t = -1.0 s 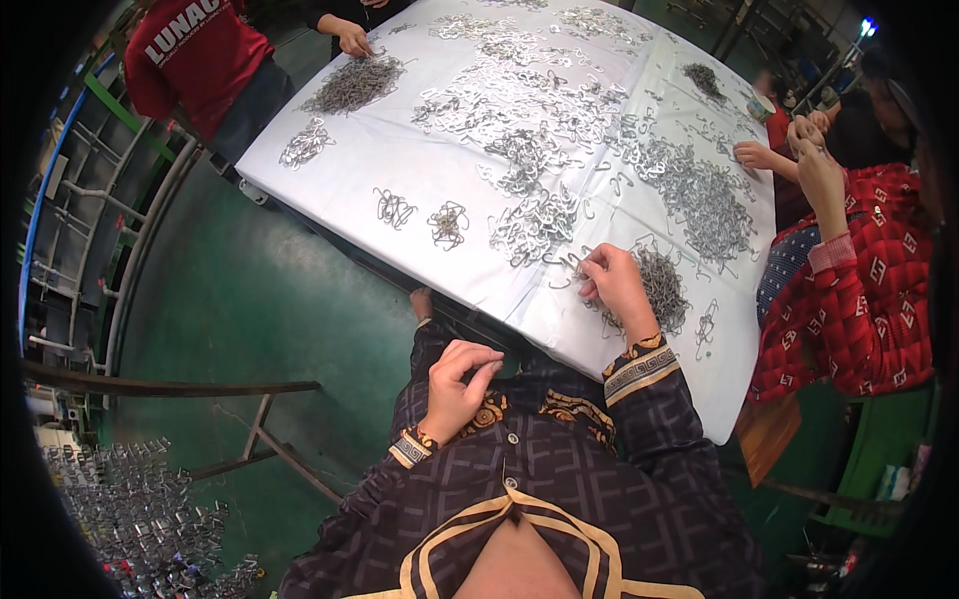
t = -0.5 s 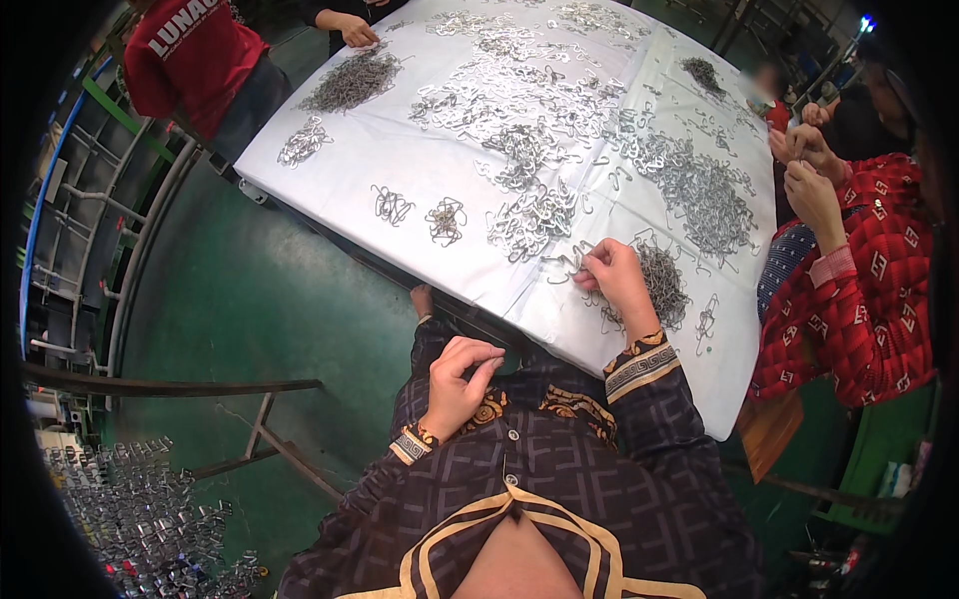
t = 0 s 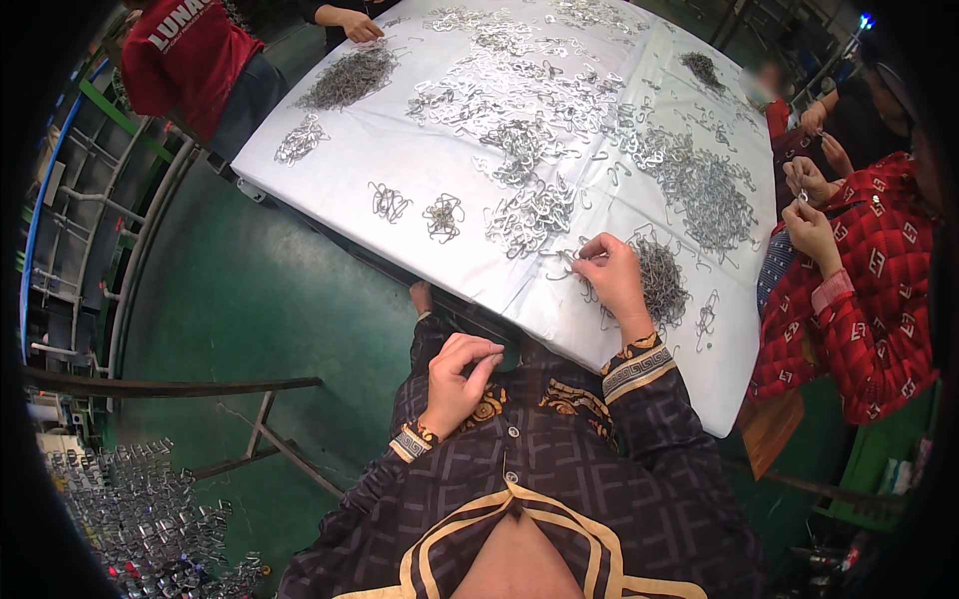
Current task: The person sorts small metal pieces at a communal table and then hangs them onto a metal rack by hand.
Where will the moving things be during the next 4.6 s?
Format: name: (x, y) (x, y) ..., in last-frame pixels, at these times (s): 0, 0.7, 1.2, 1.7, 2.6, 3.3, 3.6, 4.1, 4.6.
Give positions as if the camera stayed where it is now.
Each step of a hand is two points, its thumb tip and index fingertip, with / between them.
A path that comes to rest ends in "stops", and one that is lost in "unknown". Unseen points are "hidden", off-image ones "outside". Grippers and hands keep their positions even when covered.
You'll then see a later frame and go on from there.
small silver metal hook: (572, 264) (509, 326) (504, 341) (508, 344) (511, 358) stops
small silver metal hook: hidden (588, 290) (588, 290) (588, 290) (597, 286) (566, 272) (534, 267) hidden hidden
left hand: (495, 357)/(497, 349) (510, 355)/(512, 346) (502, 358)/(501, 349) (508, 309)/(512, 301) (571, 307)/(586, 293) (547, 310)/(547, 302) (516, 295)/(516, 291) (530, 269)/(542, 257) (575, 286)/(566, 283)
right hand: (577, 264)/(581, 256) (518, 326)/(514, 323) (512, 346)/(511, 342) (516, 352)/(519, 346) (521, 363)/(524, 358) stops

